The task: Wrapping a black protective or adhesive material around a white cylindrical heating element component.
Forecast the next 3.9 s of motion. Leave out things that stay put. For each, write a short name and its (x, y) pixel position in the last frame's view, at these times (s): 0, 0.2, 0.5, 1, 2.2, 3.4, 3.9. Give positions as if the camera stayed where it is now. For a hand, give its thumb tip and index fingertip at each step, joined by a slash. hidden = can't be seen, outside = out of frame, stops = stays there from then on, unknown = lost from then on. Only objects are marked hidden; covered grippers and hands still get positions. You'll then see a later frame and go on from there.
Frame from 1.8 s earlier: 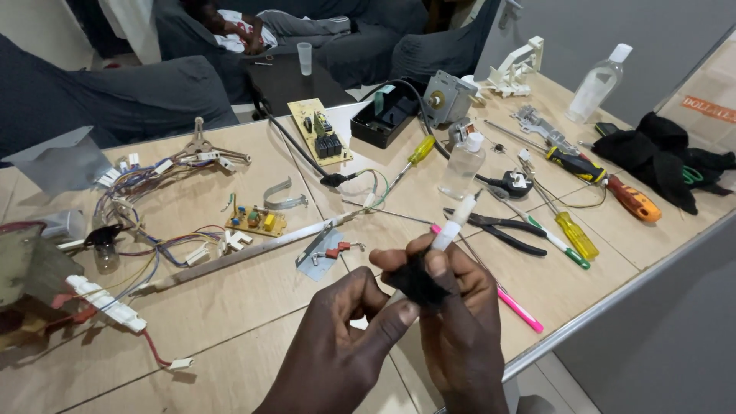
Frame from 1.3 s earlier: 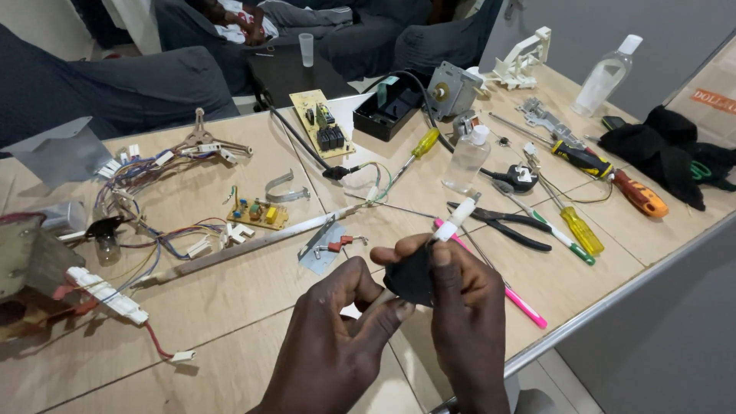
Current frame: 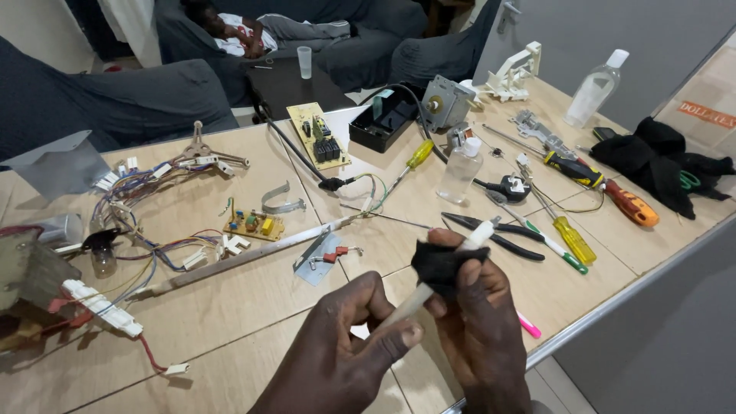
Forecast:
white quartz heating tube: (391, 319) (383, 320) (382, 323) (391, 289) (410, 317) (427, 297) (411, 310)
small black cloth: (443, 266) (445, 258) (448, 271) (448, 255) (475, 295) (448, 285) (481, 263)
left hand: (418, 321)/(379, 336) (412, 319)/(376, 333) (415, 323)/(396, 321) (403, 318)/(390, 276) (411, 336)/(400, 337) (411, 307)/(412, 368) (406, 322)/(394, 343)
right hand: (472, 263)/(433, 242) (480, 249)/(436, 243) (471, 273)/(450, 250) (471, 284)/(459, 247) (480, 286)/(462, 270) (461, 274)/(448, 239) (479, 255)/(472, 217)

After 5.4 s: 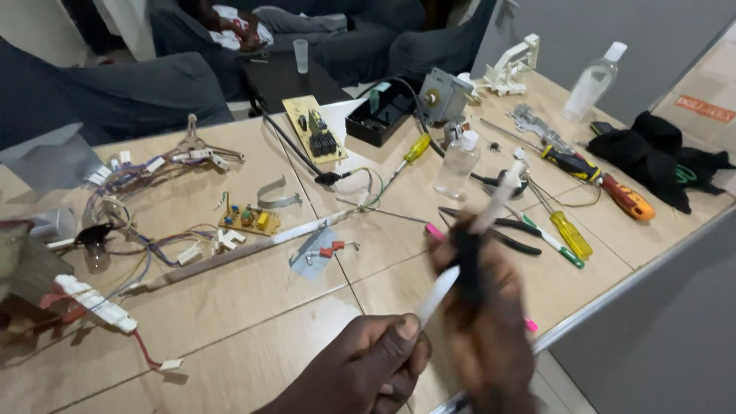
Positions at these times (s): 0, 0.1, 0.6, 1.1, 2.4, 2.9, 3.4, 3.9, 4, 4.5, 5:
white quartz heating tube: (431, 301) (431, 256) (411, 302) (415, 304) (392, 295) (424, 285) (411, 278) (444, 285) (420, 273) (399, 279) (417, 302)
small black cloth: (467, 262) (417, 289) (426, 286) (428, 292) (410, 273) (487, 210) (488, 200) (542, 211) (512, 199) (429, 221) (440, 325)
left hand: (416, 313)/(410, 365) (407, 304)/(401, 353) (403, 304)/(399, 355) (404, 310)/(401, 361) (399, 309)/(402, 319) (402, 298)/(413, 341) (393, 309)/(385, 323) (410, 306)/(407, 350) (398, 299)/(393, 325) (400, 291)/(394, 323) (420, 295)/(393, 290)
right hand: (464, 244)/(457, 223) (437, 271)/(424, 240) (444, 263)/(426, 239) (456, 269)/(435, 237) (421, 270)/(391, 265) (504, 209)/(473, 204) (504, 187)/(464, 197) (531, 204)/(531, 189) (519, 187)/(502, 182) (444, 206)/(409, 221) (441, 321)/(454, 345)

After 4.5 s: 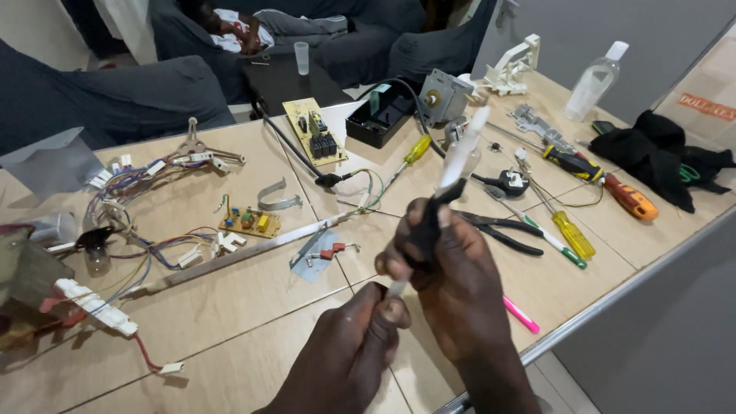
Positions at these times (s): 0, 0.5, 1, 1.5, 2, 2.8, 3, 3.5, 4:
white quartz heating tube: (398, 286) (414, 310) (442, 291) (441, 308) (434, 304) (411, 310) (403, 304) (371, 324) (370, 320)
small black cloth: (428, 228) (438, 333) (499, 286) (486, 309) (470, 288) (616, 202) (487, 245) (430, 226) (370, 273)
left hand: (399, 298)/(393, 330) (418, 303)/(390, 298) (378, 288)/(360, 333) (416, 312)/(386, 324) (399, 326)/(392, 348) (400, 317)/(408, 344) (396, 311)/(403, 336) (366, 315)/(391, 308) (369, 302)/(388, 288)
right hand: (442, 213)/(408, 227) (439, 329)/(452, 354) (521, 279)/(511, 277) (470, 296)/(493, 321) (483, 286)/(456, 275) (605, 210)/(592, 217) (490, 260)/(481, 233) (434, 230)/(427, 213) (391, 271)/(379, 271)

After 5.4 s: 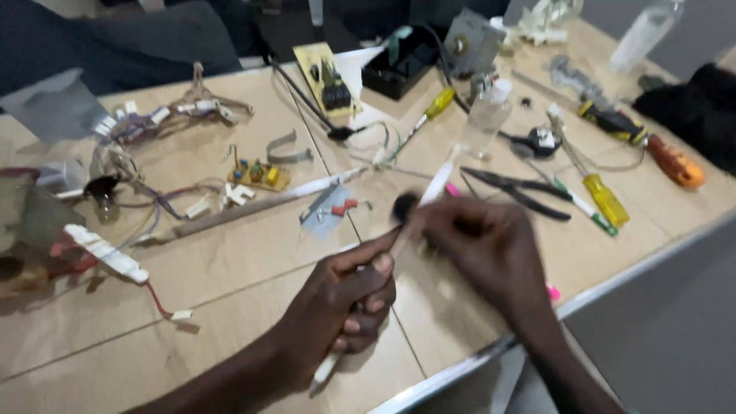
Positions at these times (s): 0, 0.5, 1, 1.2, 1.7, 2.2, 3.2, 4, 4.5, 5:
white quartz heating tube: (389, 262) (386, 258) (389, 257) (390, 245) (364, 220) (374, 210) (388, 208) (380, 272) (370, 274) (369, 268)
small black cloth: (405, 209) (385, 227) (381, 228) (401, 210) (382, 162) (429, 132) (407, 118) (409, 163) (401, 161) (430, 138)
left hand: (391, 263)/(413, 240) (391, 261)/(390, 274) (390, 260)/(393, 260) (387, 256)/(404, 251) (364, 221)/(366, 231) (368, 219)/(390, 196) (379, 236)/(400, 226) (420, 178)/(421, 191) (419, 177)/(420, 187) (417, 178)/(406, 191)
right hand: (410, 218)/(414, 215) (407, 227)/(403, 228) (409, 226)/(402, 235) (401, 218)/(397, 208) (375, 178)/(372, 182) (448, 97)/(438, 101) (427, 129)/(428, 111) (410, 146)/(398, 152) (406, 147)/(399, 158) (439, 108)/(431, 124)

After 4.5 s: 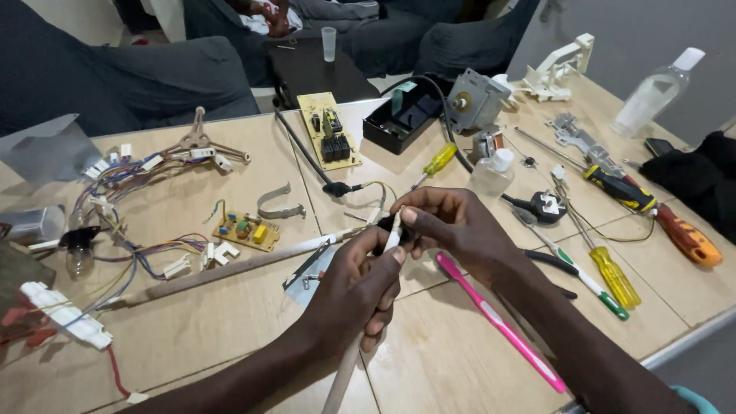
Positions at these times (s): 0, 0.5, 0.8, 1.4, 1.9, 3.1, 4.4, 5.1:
small black cloth: (393, 228) (424, 206) (399, 230) (407, 235) (419, 211) (406, 226) (442, 200) (439, 244)
left hand: (409, 251)/(411, 260) (408, 250)/(396, 263) (404, 245)/(417, 266) (406, 246)/(414, 272) (396, 242)/(415, 219) (401, 247)/(418, 220) (409, 260)/(416, 215) (413, 264)/(417, 222)
right hand: (399, 215)/(392, 223) (434, 178)/(427, 191) (402, 215)/(390, 206) (401, 206)/(390, 228) (417, 196)/(413, 200) (396, 223)/(390, 217) (450, 181)/(442, 167) (420, 214)/(413, 227)

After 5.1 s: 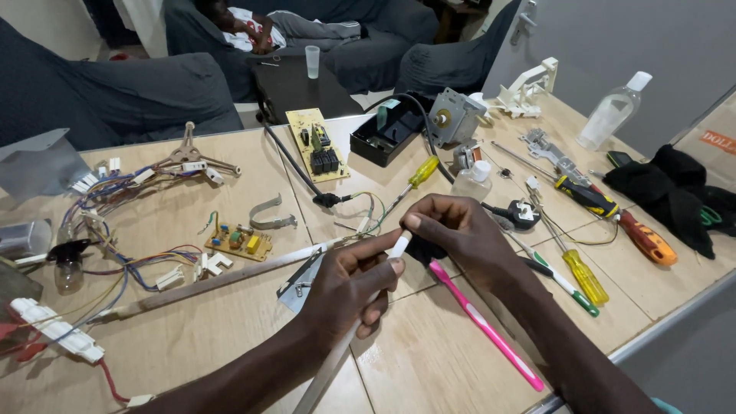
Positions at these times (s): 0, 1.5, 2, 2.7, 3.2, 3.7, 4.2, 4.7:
white quartz heating tube: (343, 347) (374, 317) (393, 279) (296, 212) (302, 259) (332, 302) (321, 274) (317, 250)
small black cloth: (424, 248) (430, 229) (378, 261) (384, 360) (381, 407) (368, 381) (329, 346) (314, 283)
left hand: (402, 267)/(403, 228) (373, 217)/(384, 240) (378, 192)/(378, 211) (173, 34)/(233, 76) (176, 48)/(245, 111) (228, 82)/(290, 150) (187, 38)/(267, 118) (236, 54)/(280, 129)
right hand: (406, 221)/(400, 233) (426, 199)/(422, 200) (367, 258)/(380, 228) (367, 307)/(390, 361) (362, 347)/(372, 395) (351, 323)/(354, 368) (326, 315)/(342, 350) (307, 278)/(323, 304)

